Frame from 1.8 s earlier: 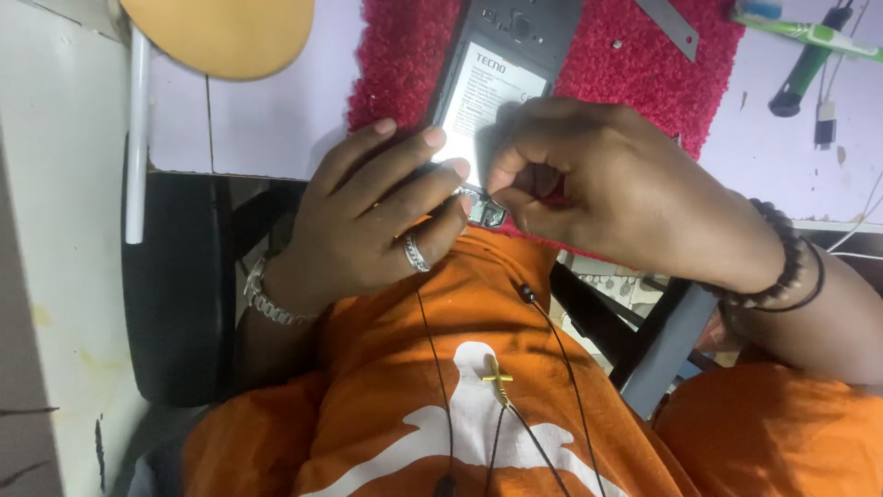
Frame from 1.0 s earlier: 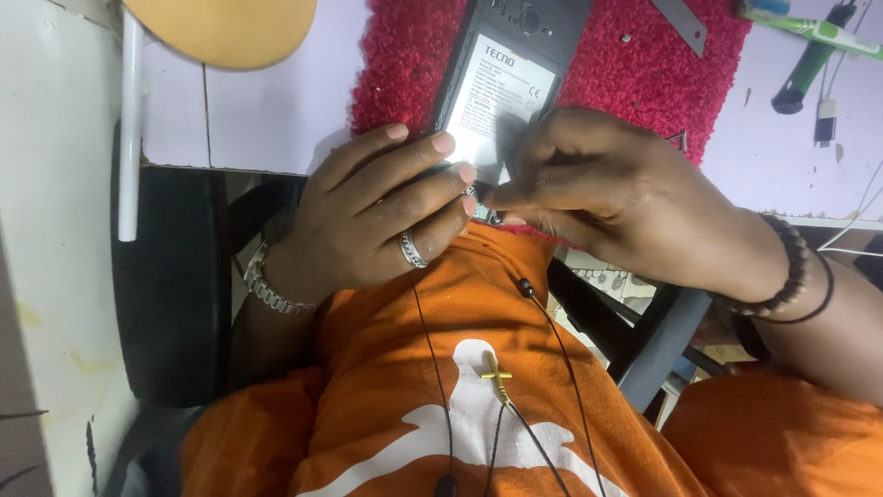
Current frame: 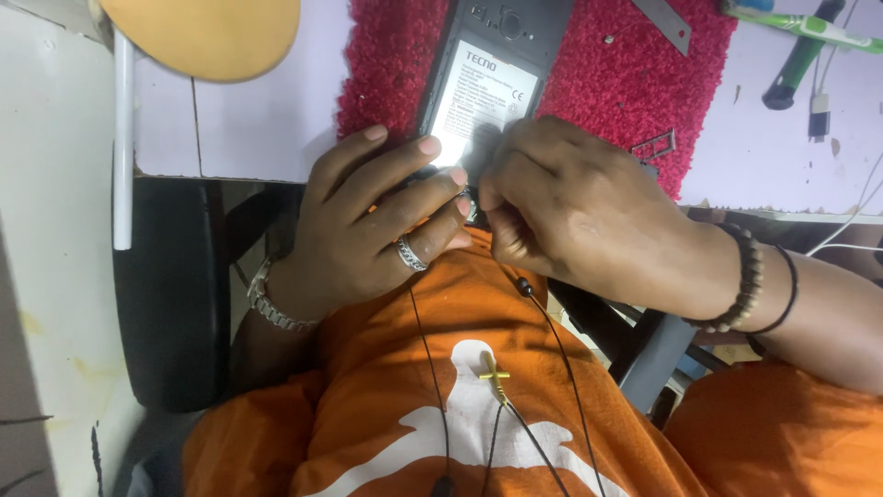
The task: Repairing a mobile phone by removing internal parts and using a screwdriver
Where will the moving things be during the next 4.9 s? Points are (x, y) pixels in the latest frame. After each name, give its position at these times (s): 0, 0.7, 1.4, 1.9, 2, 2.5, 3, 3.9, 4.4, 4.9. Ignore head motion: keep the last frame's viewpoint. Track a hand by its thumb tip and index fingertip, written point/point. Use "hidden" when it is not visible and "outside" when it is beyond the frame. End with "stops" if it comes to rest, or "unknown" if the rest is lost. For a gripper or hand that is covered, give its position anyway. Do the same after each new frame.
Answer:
left hand: (475, 230)/(452, 211) (471, 204)/(463, 212) (497, 252)/(464, 205) (484, 221)/(470, 203) (484, 228)/(474, 204) (480, 217)/(475, 201) (474, 200)/(465, 209) (464, 202)/(459, 204) (464, 206)/(461, 212) (463, 197)/(463, 211)
right hand: (509, 198)/(503, 205) (499, 203)/(529, 202) (515, 197)/(515, 213) (502, 199)/(513, 195) (505, 201)/(513, 199) (511, 202)/(513, 209) (506, 206)/(506, 210) (509, 202)/(512, 207) (509, 199)/(514, 223) (515, 225)/(500, 216)

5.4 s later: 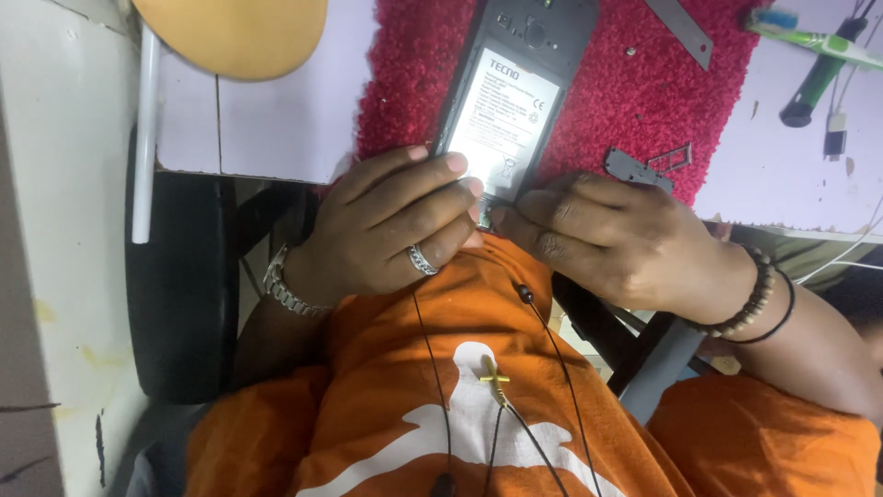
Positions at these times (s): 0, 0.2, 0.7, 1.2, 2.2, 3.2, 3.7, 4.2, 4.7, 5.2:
opened TECNO smartphone: (512, 94) (510, 93) (509, 96) (514, 96) (514, 96) (534, 100) stops
left hand: (489, 228)/(472, 211) (471, 204)/(474, 208) (473, 195)/(473, 208) (475, 209)/(474, 211) (476, 210)/(473, 216) (508, 222)/(511, 229) stops
right hand: (530, 240)/(500, 218) (529, 237)/(499, 214) (527, 232)/(523, 238) (524, 210)/(514, 195) (551, 192)/(545, 180) (760, 55)/(731, 29) (676, 77)/(674, 85) (573, 236)/(592, 229) (567, 236)/(590, 234) (571, 246)/(571, 237)

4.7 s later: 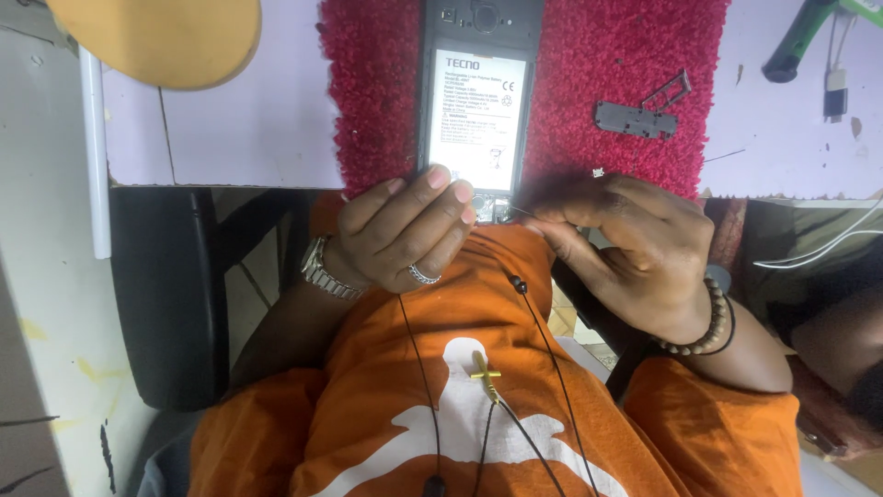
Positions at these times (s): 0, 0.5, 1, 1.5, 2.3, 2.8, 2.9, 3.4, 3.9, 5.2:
left hand: (467, 207)/(469, 218) (467, 209)/(470, 217) (468, 207)/(469, 218) (467, 207)/(470, 219) (463, 209)/(467, 220) (463, 213)/(471, 215) (463, 214)/(471, 215) (461, 212)/(469, 214) (465, 197)/(470, 220) (438, 273)/(423, 236)
right hand: (526, 222)/(551, 219) (526, 232)/(527, 223) (536, 242)/(526, 232) (524, 243)/(534, 235) (526, 235)/(538, 235) (529, 228)/(537, 234) (531, 228)/(537, 235) (537, 223)/(534, 226) (571, 190)/(579, 186) (676, 143)/(720, 124)

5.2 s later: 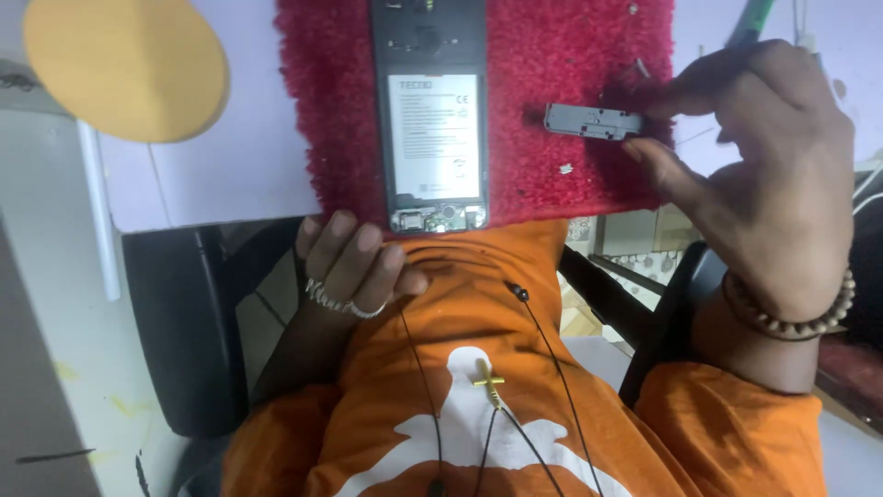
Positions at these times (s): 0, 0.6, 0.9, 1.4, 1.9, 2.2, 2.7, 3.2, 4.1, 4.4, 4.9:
gray plastic speaker cover: (593, 121) (520, 228) (518, 234) (454, 237) (442, 226) stops
left hand: (417, 288)/(395, 256) (427, 280)/(396, 239) (428, 275)/(394, 237) (425, 243)/(424, 240) (437, 250)/(427, 231) (437, 248)/(426, 229) (433, 242)/(418, 231) stops
right hand: (624, 138)/(664, 115) (556, 235)/(576, 211) (552, 245)/(571, 216) (488, 247)/(500, 217) (472, 242)/(502, 230) (474, 240)/(494, 224) (488, 238)/(512, 209) (486, 188)/(480, 176) (483, 191)/(482, 192) (479, 180)/(479, 169) (626, 39)/(604, 27)

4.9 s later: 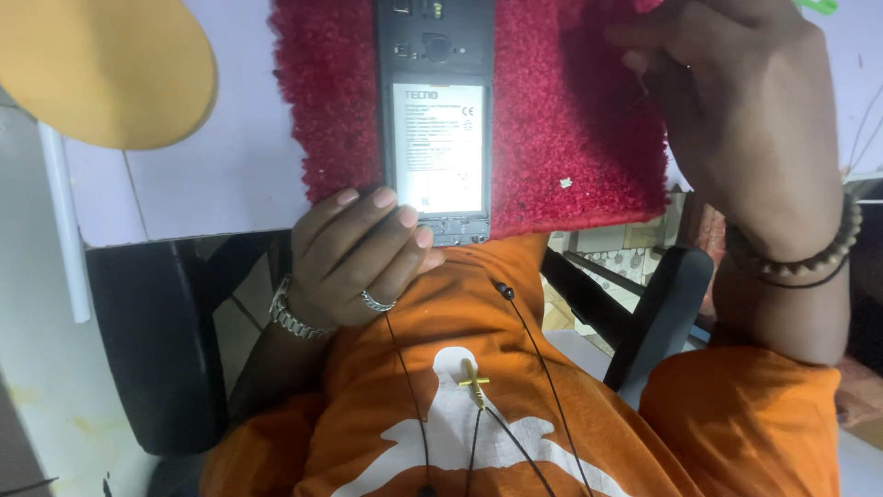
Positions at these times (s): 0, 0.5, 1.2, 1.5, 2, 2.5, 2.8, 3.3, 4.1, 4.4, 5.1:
metal SIM ejector pin: hidden hidden (513, 214) (510, 216) (510, 217) (507, 220) (505, 216) (505, 213) (523, 195) (522, 193) (520, 188)
left hand: (436, 249)/(421, 239) (442, 251)/(427, 237) (439, 248)/(422, 236) (439, 250)/(423, 239) (437, 251)/(422, 238) (438, 251)/(418, 244) (444, 258)/(420, 245) (454, 254)/(443, 235) (450, 250)/(440, 236) (439, 226)/(437, 232) (422, 223)/(418, 258)
right hand: (638, 51)/(618, 37) (648, 31)/(637, 27) (534, 218)/(549, 222) (532, 213)/(561, 229) (537, 214)/(552, 221) (527, 217)/(544, 220) (529, 213)/(542, 221) (525, 206)/(533, 219) (547, 197)/(545, 199) (521, 208)/(526, 189) (465, 250)/(481, 233)

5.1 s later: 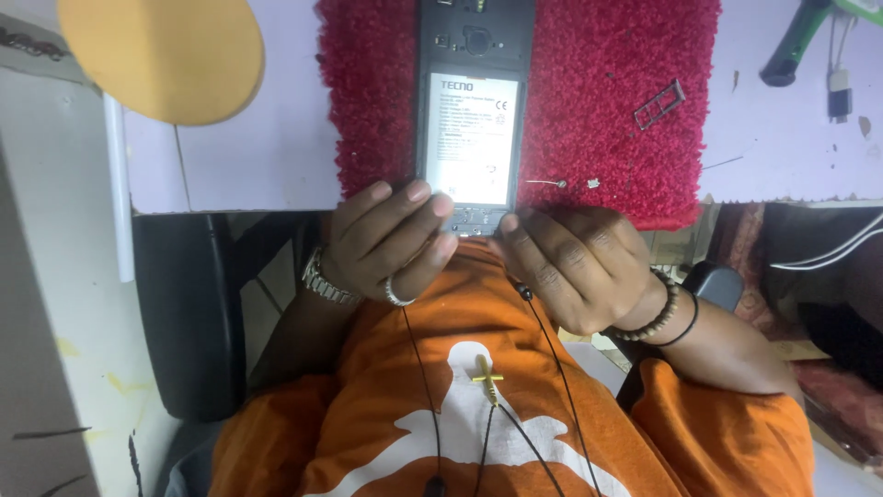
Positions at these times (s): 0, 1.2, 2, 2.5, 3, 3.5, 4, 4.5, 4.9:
left hand: (451, 210)/(446, 243) (462, 230)/(461, 223) (475, 228)/(475, 218) (476, 230)/(473, 218) (474, 226)/(472, 219) (483, 252)/(484, 244) (441, 233)/(446, 251) (447, 235)/(447, 253) (465, 240)/(443, 254)
right hand: (493, 239)/(510, 222) (497, 237)/(524, 216) (498, 240)/(517, 218) (500, 233)/(510, 219) (505, 237)/(515, 224) (503, 237)/(510, 219) (564, 201)/(521, 185) (523, 210)/(506, 206) (553, 246)/(533, 228)

